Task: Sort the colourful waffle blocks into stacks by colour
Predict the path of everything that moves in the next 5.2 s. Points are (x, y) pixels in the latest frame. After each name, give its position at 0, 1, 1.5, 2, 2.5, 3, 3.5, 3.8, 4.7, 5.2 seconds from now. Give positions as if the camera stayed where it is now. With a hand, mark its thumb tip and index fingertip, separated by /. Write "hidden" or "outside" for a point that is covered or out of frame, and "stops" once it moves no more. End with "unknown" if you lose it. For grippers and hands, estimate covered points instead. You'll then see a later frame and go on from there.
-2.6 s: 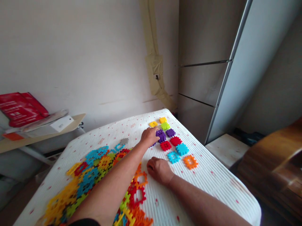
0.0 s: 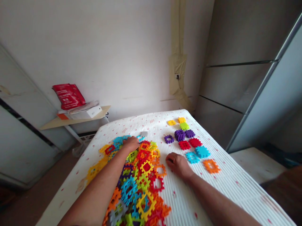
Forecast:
left hand: (140, 144)/(138, 140) (140, 145)/(140, 145) (92, 169)/(94, 169) (90, 188)/(93, 181) (92, 190)/(96, 180) (91, 181)/(91, 171) (110, 171)/(112, 166) (113, 171)/(119, 167) (130, 145)/(128, 141) (106, 145)/(111, 140)

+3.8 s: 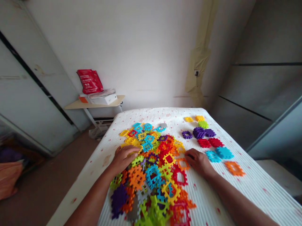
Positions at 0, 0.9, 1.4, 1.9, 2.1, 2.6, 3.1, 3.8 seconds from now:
yellow solid waffle block: hidden hidden hidden hidden hidden hidden (133, 140) (153, 151)
left hand: (137, 154)/(140, 151) (149, 134)/(146, 130) (127, 130)/(131, 127) (120, 140)/(124, 134) (122, 138)/(124, 133) (132, 146)/(127, 144) (130, 142)/(131, 140) (145, 154)/(149, 157)
right hand: (188, 156)/(185, 158) (186, 157)/(186, 159) (186, 157)/(185, 159) (186, 158)/(185, 158) (186, 158)/(185, 159) (186, 157)/(185, 159) (186, 157)/(185, 158) (168, 157)/(166, 146)

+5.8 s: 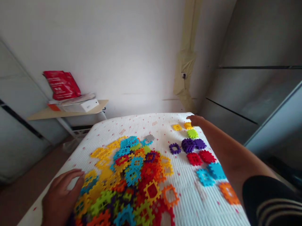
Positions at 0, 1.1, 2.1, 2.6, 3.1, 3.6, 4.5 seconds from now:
yellow solid waffle block: hidden hidden (106, 174) (108, 174) (107, 174) (101, 174) (118, 196)
left hand: (82, 176)/(82, 176) (107, 179)/(104, 173) (109, 180)/(109, 166) (111, 179)/(111, 166) (111, 178)/(108, 169) (104, 175)/(101, 175) (114, 196)/(114, 200)
right hand: (188, 122)/(187, 118) (166, 177)/(164, 174) (166, 177)/(163, 176) (167, 177)/(164, 176) (167, 176)/(163, 175) (167, 176)/(164, 177) (121, 213)/(121, 180)

